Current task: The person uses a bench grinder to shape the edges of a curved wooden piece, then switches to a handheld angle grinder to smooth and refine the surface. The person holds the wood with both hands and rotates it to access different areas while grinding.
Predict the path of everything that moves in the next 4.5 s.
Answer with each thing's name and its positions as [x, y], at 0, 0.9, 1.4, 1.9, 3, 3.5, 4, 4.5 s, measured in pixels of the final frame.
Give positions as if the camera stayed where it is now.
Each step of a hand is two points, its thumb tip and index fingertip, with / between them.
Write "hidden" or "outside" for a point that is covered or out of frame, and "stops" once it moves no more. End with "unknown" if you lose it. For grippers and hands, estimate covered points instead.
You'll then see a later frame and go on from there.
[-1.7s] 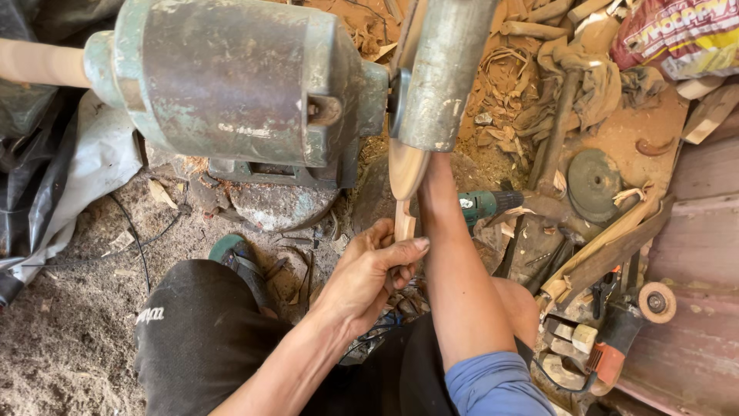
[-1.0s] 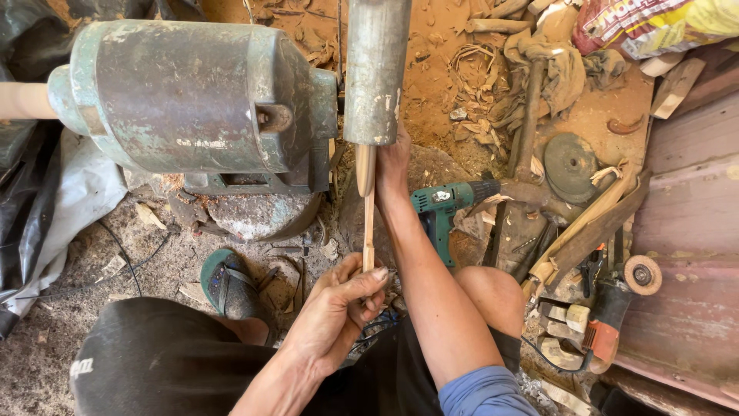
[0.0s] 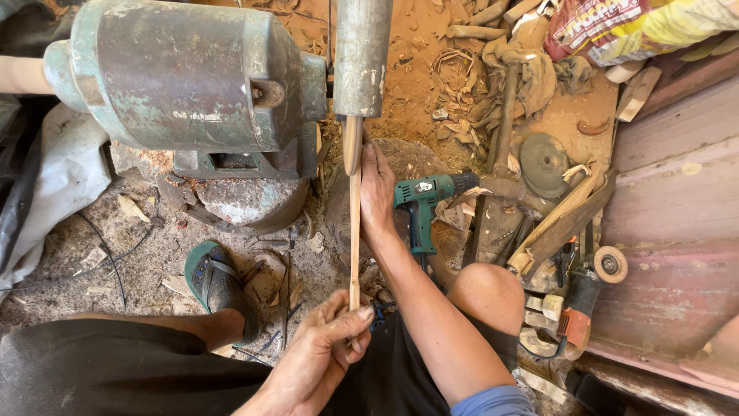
curved light wooden piece: [354, 194] [360, 183] [360, 188] [354, 190] [393, 140] [394, 138] [378, 139] [371, 188]
left hand: [370, 306]/[366, 304] [371, 233]/[360, 238] [371, 247]/[364, 248] [366, 287]/[361, 286] [402, 296]/[354, 244] [389, 277]/[366, 229] [391, 259]/[382, 230] [376, 203]/[371, 197]
right hand: [372, 149]/[361, 139] [376, 105]/[363, 105] [382, 117]/[378, 111] [365, 135]/[355, 131] [428, 122]/[401, 115] [434, 103]/[402, 99] [416, 87]/[389, 73] [387, 85]/[371, 81]

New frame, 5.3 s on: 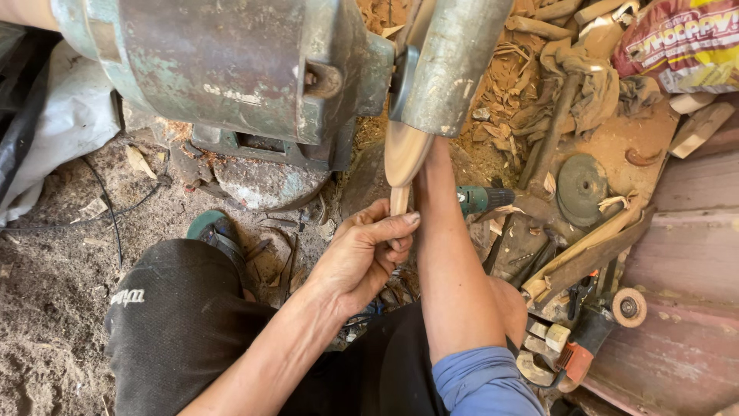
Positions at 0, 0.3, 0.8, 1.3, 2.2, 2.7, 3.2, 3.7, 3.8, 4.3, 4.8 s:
curved light wooden piece: [401, 194] [394, 197] [391, 200] [448, 148] [392, 193] [391, 194] [387, 187] [418, 173] [423, 181] [403, 187] [390, 192]
left hand: [413, 218]/[404, 213] [406, 231]/[395, 228] [400, 287]/[390, 280] [424, 307]/[405, 277] [407, 221]/[397, 217] [402, 243]/[395, 238] [393, 267]/[389, 262] [411, 327]/[387, 302] [416, 311]/[386, 281] [418, 242]/[414, 227] [408, 249]/[403, 241]
right hand: [431, 88]/[415, 78] [438, 94]/[419, 84] [417, 125]/[403, 121] [495, 114]/[467, 94] [428, 97]/[413, 83] [418, 108]/[410, 97] [413, 118]/[394, 120] [453, 138]/[416, 129] [466, 132]/[431, 118] [439, 86]/[416, 81] [421, 110]/[404, 105]

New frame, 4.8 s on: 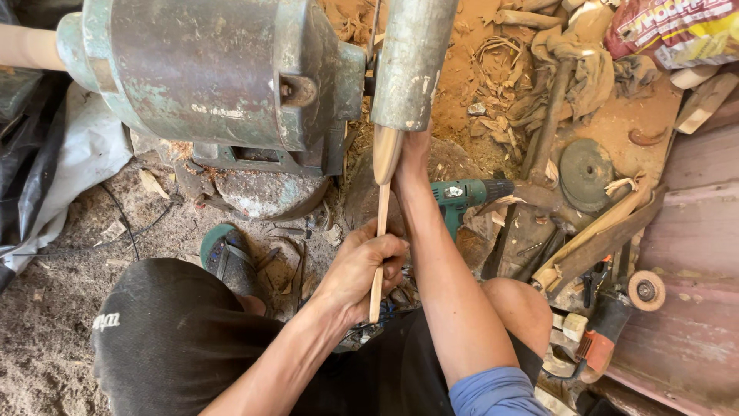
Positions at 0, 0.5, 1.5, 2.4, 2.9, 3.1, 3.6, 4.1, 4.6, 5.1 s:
curved light wooden piece: [385, 194] [444, 170] [559, 189] [514, 237] [453, 228] [423, 210] [423, 195] [431, 203] [413, 197] [412, 192]
green electric drill: [460, 199] [460, 199] [460, 199] [460, 199] [460, 199] [460, 199] [452, 242] [410, 364] [391, 342] [391, 342]
orange and black angle grinder: [607, 322] [607, 322] [607, 322] [607, 322] [607, 322] [607, 322] [607, 322] [607, 322] [651, 307] [608, 319]
left hand: [404, 248]/[399, 240] [412, 307]/[370, 266] [270, 141]/[237, 166] [370, 263]/[374, 258] [391, 301]/[378, 276] [377, 294]/[372, 271] [375, 282]/[379, 266] [385, 269]/[385, 256] [351, 259]/[343, 256] [370, 305]/[357, 295]
right hand: [409, 111]/[394, 108] [455, 196]/[442, 172] [573, 244]/[545, 230] [545, 287]/[532, 266] [562, 239]/[574, 225] [457, 236]/[494, 221] [435, 276]/[460, 248] [432, 385]/[430, 357] [608, 307]/[628, 309] [594, 307]/[590, 309]

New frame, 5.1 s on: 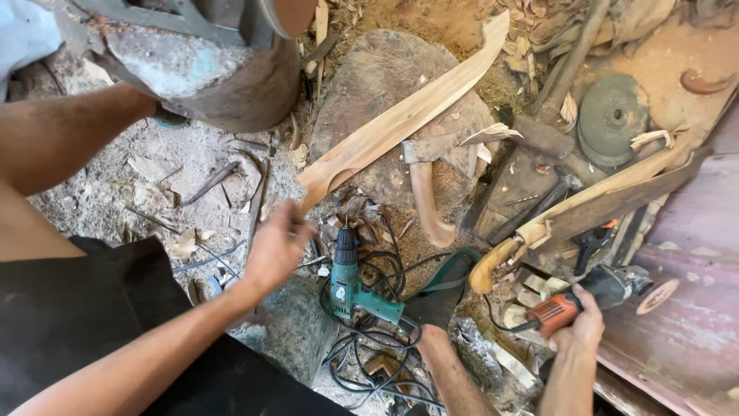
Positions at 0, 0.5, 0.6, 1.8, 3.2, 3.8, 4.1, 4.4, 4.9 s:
curved light wooden piece: [398, 121] [398, 121] [398, 121] [398, 121] [369, 175] [377, 174] stops
orange and black angle grinder: [589, 296] [701, 336] [630, 346] [404, 296] [310, 273] [299, 272] [319, 269] [301, 272] [298, 271]
left hand: [312, 228]/[302, 217] [444, 233]/[407, 185] [489, 376]/[485, 264] [348, 294]/[363, 272] [269, 229]/[272, 216] stops
right hand: [581, 284]/[576, 286] outside [717, 349]/[725, 299] [461, 256]/[461, 241] [341, 271]/[370, 245] [328, 275]/[365, 246] [344, 268]/[380, 243] [334, 272]/[368, 247] [330, 274]/[367, 243]

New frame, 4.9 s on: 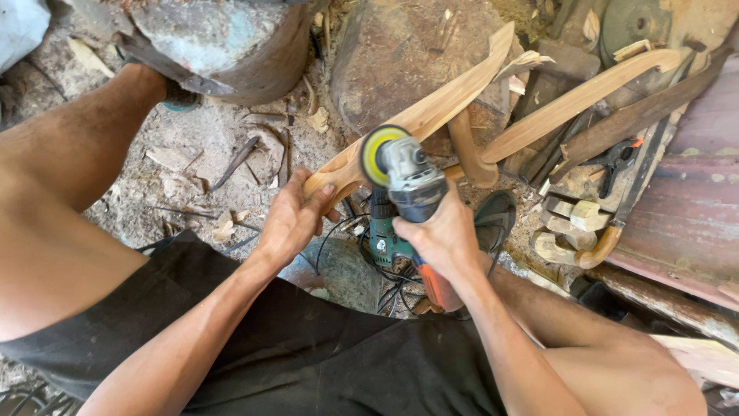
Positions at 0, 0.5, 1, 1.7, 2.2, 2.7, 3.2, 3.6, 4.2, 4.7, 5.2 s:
curved light wooden piece: [416, 120] [410, 121] [415, 116] [423, 121] [432, 117] [425, 118] [427, 121] [440, 116] [426, 108] [412, 113] [423, 111]
orange and black angle grinder: [420, 208] [459, 190] [446, 197] [467, 186] [423, 201] [474, 174] [459, 184] [503, 155] [431, 193] [422, 198] [436, 194]
right hand: [400, 220]/[428, 185] [429, 197]/[456, 171] [419, 206]/[444, 179] [442, 192]/[467, 167] [407, 215]/[435, 186] [444, 186]/[464, 158] [435, 196]/[462, 166] [476, 159]/[491, 144] [412, 204]/[434, 173] [403, 211]/[428, 180] [414, 203]/[440, 174]

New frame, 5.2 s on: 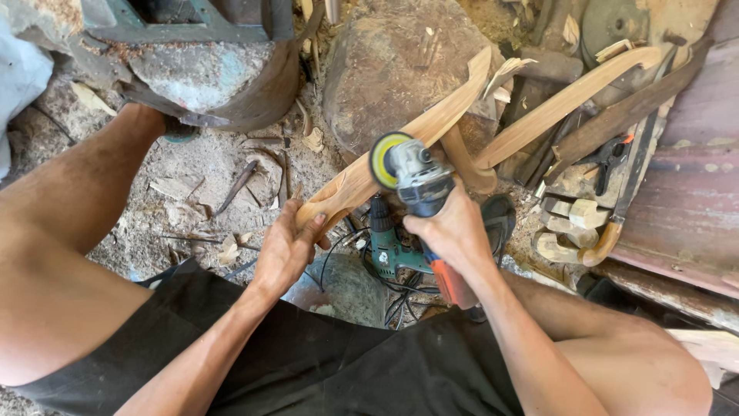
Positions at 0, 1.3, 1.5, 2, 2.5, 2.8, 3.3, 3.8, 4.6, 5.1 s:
curved light wooden piece: [404, 139] [402, 140] [398, 147] [398, 149] [394, 153] [406, 144] [404, 143] [402, 155] [412, 158] [395, 151]
orange and black angle grinder: [430, 210] [417, 211] [439, 210] [443, 206] [447, 204] [418, 211] [421, 211] [471, 184] [518, 178] [499, 167]
left hand: [320, 218]/[316, 212] [323, 218]/[316, 212] [324, 222]/[317, 215] [324, 223]/[315, 214] [325, 223]/[317, 215] [324, 223]/[315, 213] [324, 221]/[313, 212] [327, 224]/[318, 219] [327, 230]/[316, 231] [311, 215]/[294, 204]
right hand: [409, 222]/[433, 190] [399, 225]/[428, 191] [412, 221]/[434, 192] [413, 217]/[431, 190] [418, 215]/[438, 187] [404, 226]/[427, 196] [406, 224]/[430, 189] [443, 194]/[459, 174] [494, 165]/[506, 154] [476, 167]/[485, 156]

